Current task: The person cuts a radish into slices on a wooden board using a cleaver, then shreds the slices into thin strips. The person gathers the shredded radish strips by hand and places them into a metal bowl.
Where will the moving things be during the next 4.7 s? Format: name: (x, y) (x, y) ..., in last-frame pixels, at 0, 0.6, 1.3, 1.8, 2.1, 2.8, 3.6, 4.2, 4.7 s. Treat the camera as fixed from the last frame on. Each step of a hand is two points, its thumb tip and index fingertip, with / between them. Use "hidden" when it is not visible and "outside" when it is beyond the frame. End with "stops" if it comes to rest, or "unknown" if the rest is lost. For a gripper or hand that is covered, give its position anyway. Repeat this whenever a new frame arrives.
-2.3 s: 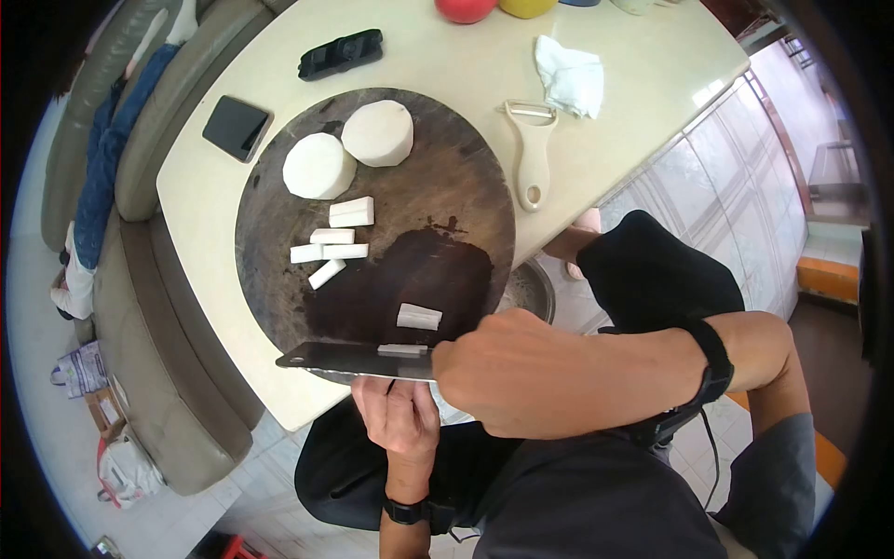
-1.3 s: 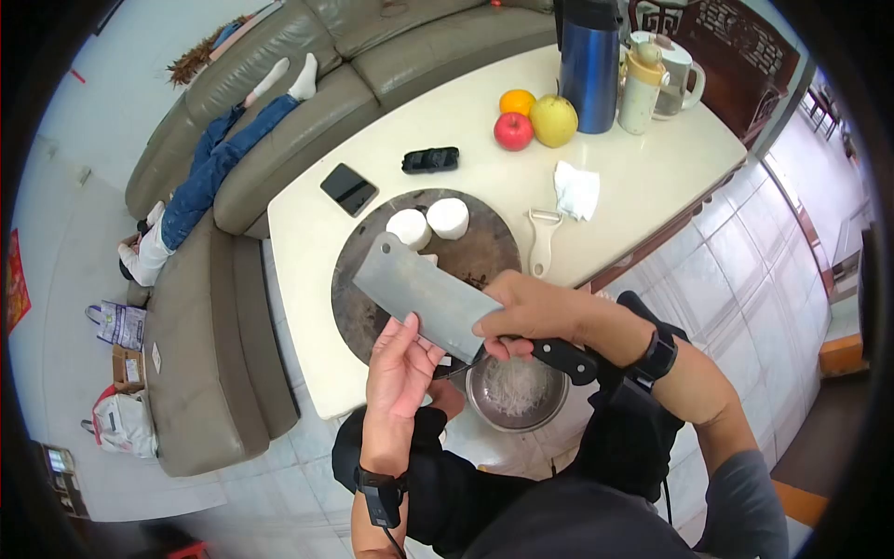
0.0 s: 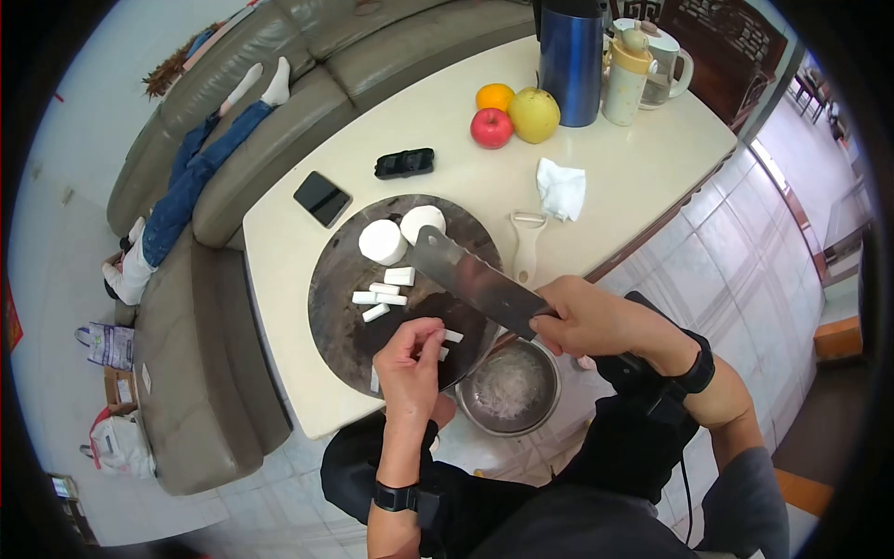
steel cleaver: (489, 289) (478, 340) (481, 343) (474, 338) (466, 337) (462, 336) (457, 335) (451, 336) (462, 342)
left hand: (439, 334)/(435, 321) (450, 357)/(449, 340) (443, 361)/(447, 343) (449, 361)/(449, 348) (450, 357)/(450, 344) stops
right hand: (542, 329)/(562, 346) (563, 378)/(555, 356) (556, 383)/(554, 352) (548, 376)/(550, 356) (542, 376)/(541, 353) (534, 379)/(532, 355) (526, 381)/(526, 355) (524, 376)/(522, 358) (541, 378)/(538, 360)

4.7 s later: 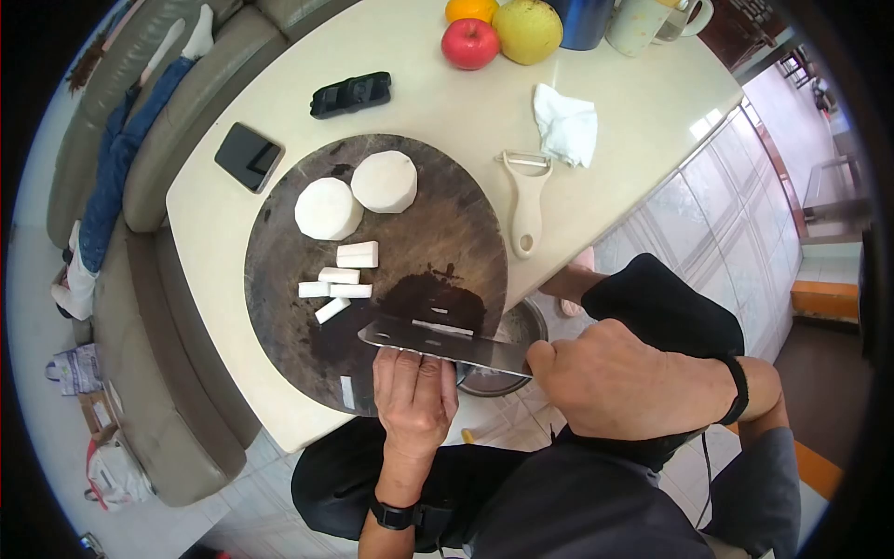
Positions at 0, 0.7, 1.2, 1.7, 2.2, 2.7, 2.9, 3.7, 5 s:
steel cleaver: (458, 349) (462, 333) (459, 355) (463, 350) (466, 352) (464, 356) (463, 360) (426, 345) (412, 349)
thin radish slices and shreds: (441, 328) (442, 326) (427, 349) (425, 346) (435, 344) (442, 336) (439, 337) (424, 327) (420, 332)
left hand: (435, 357)/(437, 346) (440, 361)/(433, 353) (426, 371)/(421, 361) (421, 374)/(413, 366) (429, 370)/(422, 355) (434, 374)/(428, 361) (431, 374)/(428, 361) (433, 376)/(432, 363) (433, 382)/(430, 367)
right hand: (568, 394)/(564, 372) (569, 382)/(563, 364) (560, 400)/(559, 382) (564, 396)/(564, 379) (565, 398)/(564, 377) (567, 402)/(561, 378) (566, 408)/(560, 382) (525, 401)/(522, 385) (508, 394)/(505, 376)

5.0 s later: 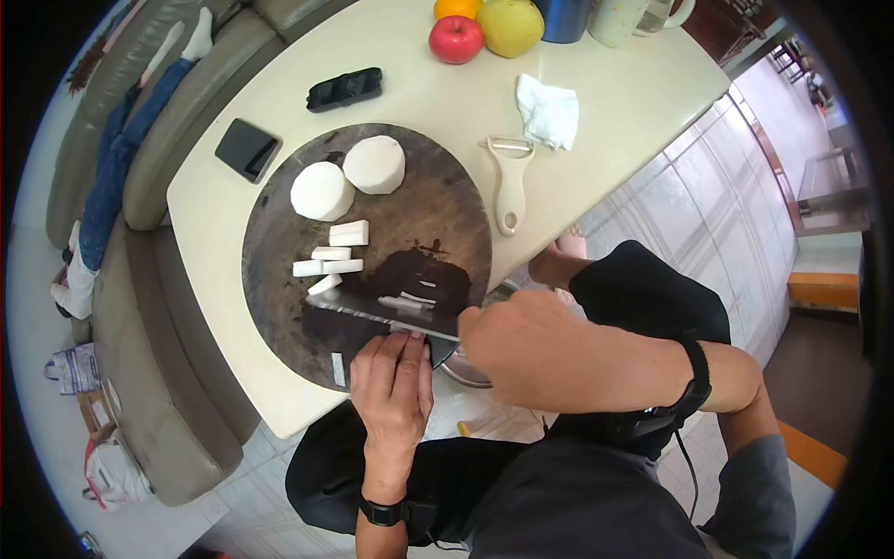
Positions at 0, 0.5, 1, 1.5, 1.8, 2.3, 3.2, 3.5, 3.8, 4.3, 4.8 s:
steel cleaver: (398, 316) (434, 349) (412, 333) (401, 341) (405, 318) (420, 347) (425, 359) (415, 363) (415, 355) (426, 357) (421, 360)
left hand: (422, 357)/(418, 340) (421, 361)/(414, 350) (418, 361)/(412, 349) (422, 363)/(415, 348) (412, 365)/(404, 353) (410, 367)/(405, 354) (416, 374)/(404, 362) stops
right hand: (493, 362)/(489, 342) (539, 390)/(534, 370) (511, 379)/(504, 362) (498, 394)/(496, 380) (504, 364)/(501, 355) (520, 393)/(518, 370) (535, 375)/(529, 357) (520, 382)/(511, 361) (515, 378)/(504, 360) (536, 377)/(530, 356) (534, 374)/(520, 360)

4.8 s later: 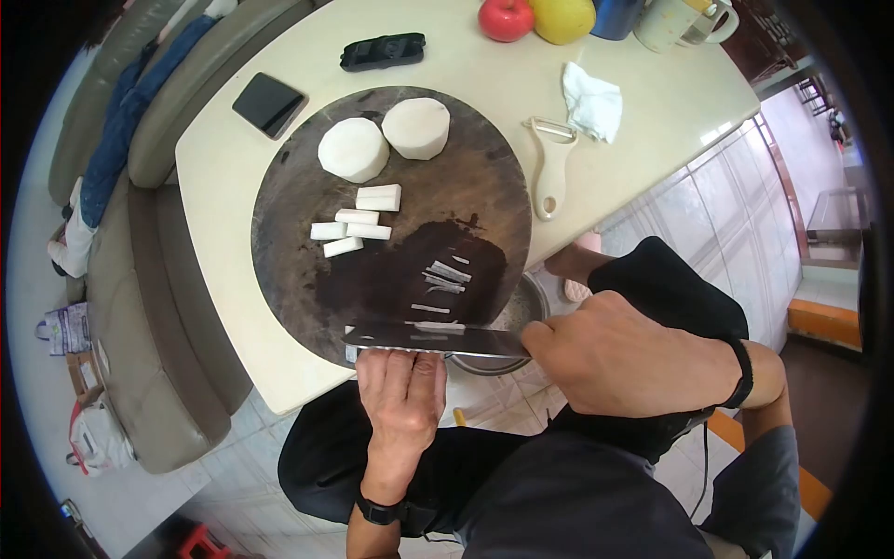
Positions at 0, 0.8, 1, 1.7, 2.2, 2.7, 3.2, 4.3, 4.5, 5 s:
steel cleaver: (450, 341) (453, 331) (459, 341) (461, 347) (468, 336) (463, 340) (444, 337) (435, 340) (424, 326) (449, 346)
right hand: (569, 366)/(556, 349) (572, 368)/(571, 352) (577, 377)/(577, 358) (578, 391)/(569, 364) (581, 387)/(572, 355) (574, 388)/(566, 360) (552, 387)/(550, 367) (542, 385)/(533, 365) (527, 372)/(523, 351) (558, 383)/(553, 366)

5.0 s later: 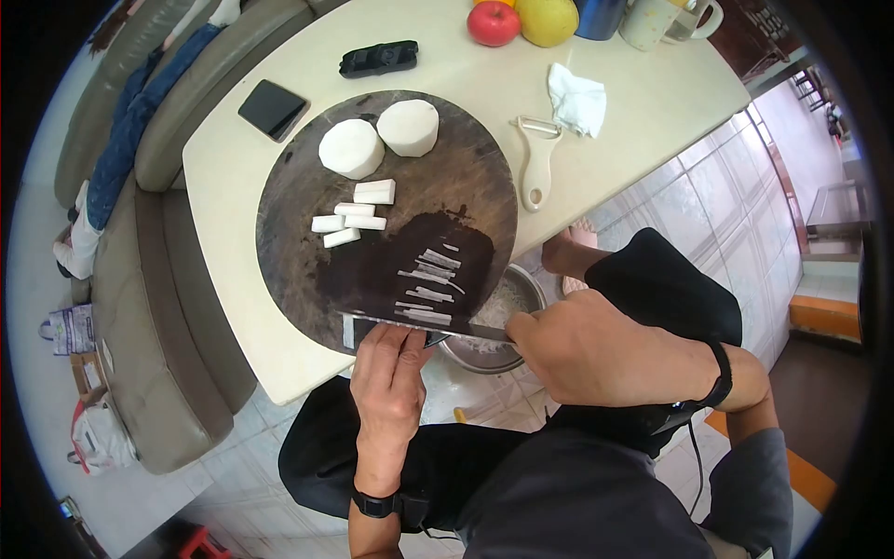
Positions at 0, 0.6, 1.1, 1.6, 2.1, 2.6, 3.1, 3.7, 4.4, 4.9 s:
steel cleaver: (439, 326) (433, 332) (440, 338) (430, 331) (440, 340) (443, 338) (437, 331) (450, 303) (474, 309) (516, 257)
left hand: (420, 352)/(418, 328) (416, 351)/(416, 339) (428, 353)/(418, 341) (415, 357)/(419, 340) (417, 359)/(418, 345) (427, 355)/(416, 342) (414, 361)/(419, 337) (414, 351)/(417, 337) (367, 318)/(392, 294) (397, 382)/(407, 357)
right hand: (545, 361)/(540, 344) (536, 366)/(531, 348) (554, 362)/(547, 345) (532, 363)/(525, 344) (548, 367)/(534, 347) (560, 368)/(553, 349) (545, 359)/(538, 344) (549, 338)/(549, 327) (530, 348)/(546, 369) (581, 303)/(586, 295)

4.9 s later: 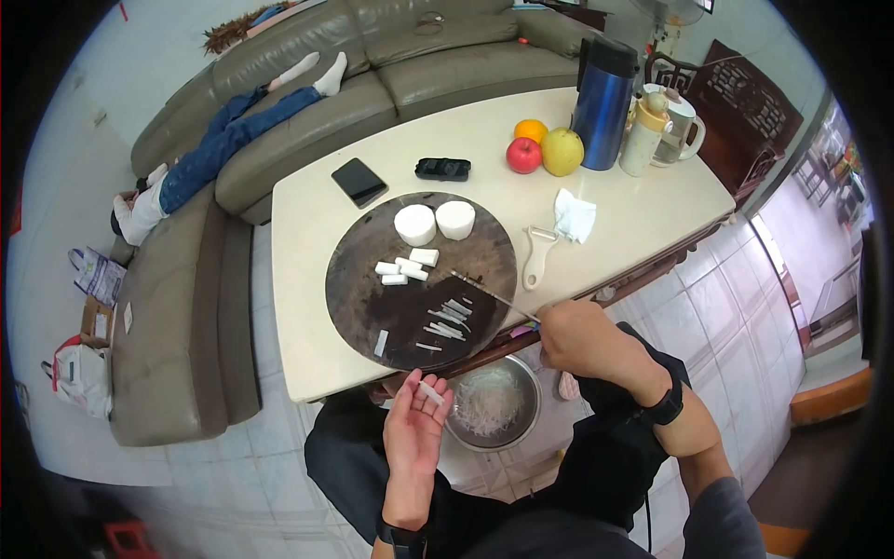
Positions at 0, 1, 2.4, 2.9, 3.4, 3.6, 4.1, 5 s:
steel cleaver: (508, 303) (477, 352) (493, 358) (509, 341) (512, 340) (513, 340) (510, 324) (482, 313)
thin radish slices and shreds: (448, 321) (431, 382) (447, 400) hidden hidden hidden hidden hidden
small flat radish slice: (381, 342) (381, 342) (381, 342) (381, 342) (381, 342) (381, 342) (381, 342) (427, 340)
left hand: (408, 385)/(420, 372) (402, 378)/(416, 374) (437, 391)/(437, 377) (463, 390)/(465, 377) (477, 398)/(469, 376) (482, 394)/(476, 375) (421, 372)/(414, 355) (410, 361)/(422, 330)
right hand: (551, 339)/(556, 336) (534, 386)/(535, 379) (542, 391)/(560, 406) (558, 377)/(565, 386) (561, 377)/(560, 376) (562, 376)/(559, 376) (560, 365)/(565, 370) (530, 352)/(536, 349)

